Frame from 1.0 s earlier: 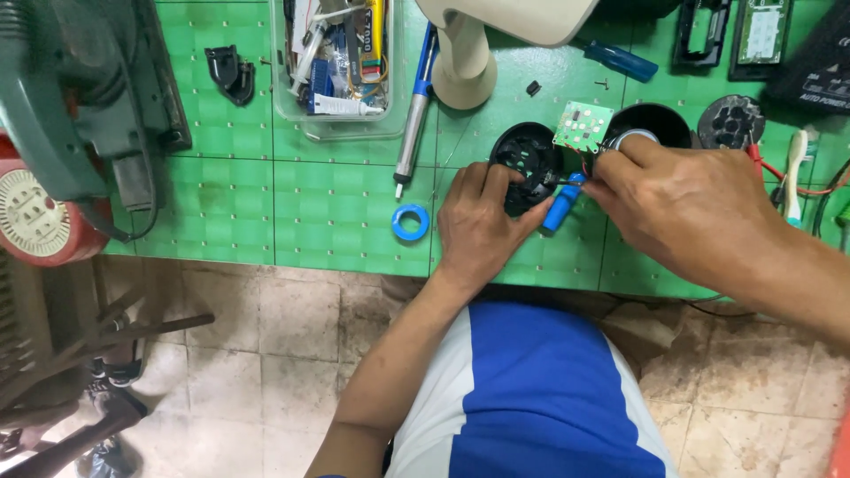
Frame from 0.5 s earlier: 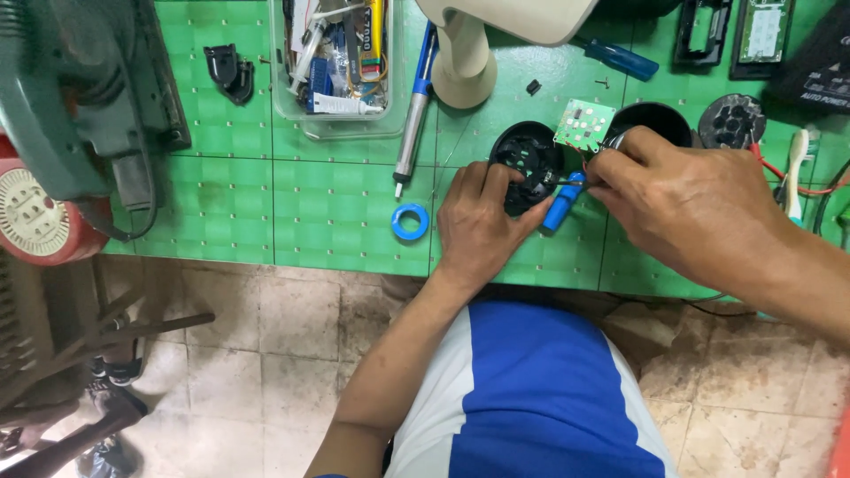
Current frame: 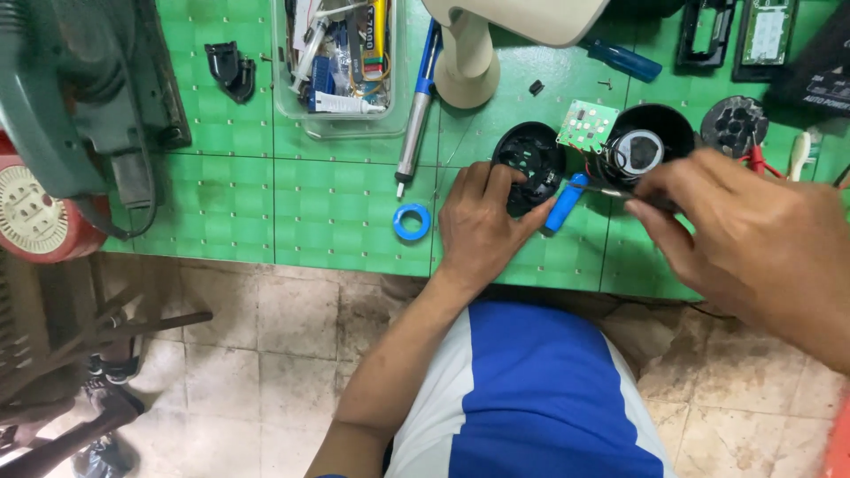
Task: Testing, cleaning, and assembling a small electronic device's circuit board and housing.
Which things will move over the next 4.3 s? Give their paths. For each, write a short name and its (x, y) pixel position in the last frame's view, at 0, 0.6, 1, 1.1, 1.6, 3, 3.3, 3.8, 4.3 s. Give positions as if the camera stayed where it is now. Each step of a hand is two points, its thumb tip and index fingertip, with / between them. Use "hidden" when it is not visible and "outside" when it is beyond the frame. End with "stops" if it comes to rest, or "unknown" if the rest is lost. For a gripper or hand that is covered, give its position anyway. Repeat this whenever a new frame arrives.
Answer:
thin dark metal screwdriver: (616, 194) (630, 238) (630, 235) (630, 235) hidden (634, 239) stops
round black plastic housing cap: (530, 163) (534, 163) (534, 163) (535, 164) (534, 169) (537, 162) (539, 155) (549, 149) (548, 149)
left hand: (557, 195)/(515, 186) (558, 194)/(517, 182) (557, 196)/(518, 179) (557, 198)/(519, 180) (550, 204)/(519, 180) (550, 205)/(521, 173) (549, 203)/(523, 163) (554, 202)/(538, 158) (554, 201)/(538, 157)
right hand: (633, 207)/(654, 193) (640, 243)/(649, 249) (636, 230)/(645, 232) (638, 229)/(651, 229) (595, 188)/(587, 183) (571, 161)/(574, 170) (570, 162)/(560, 162) (581, 167)/(569, 158) (578, 163)/(575, 167)

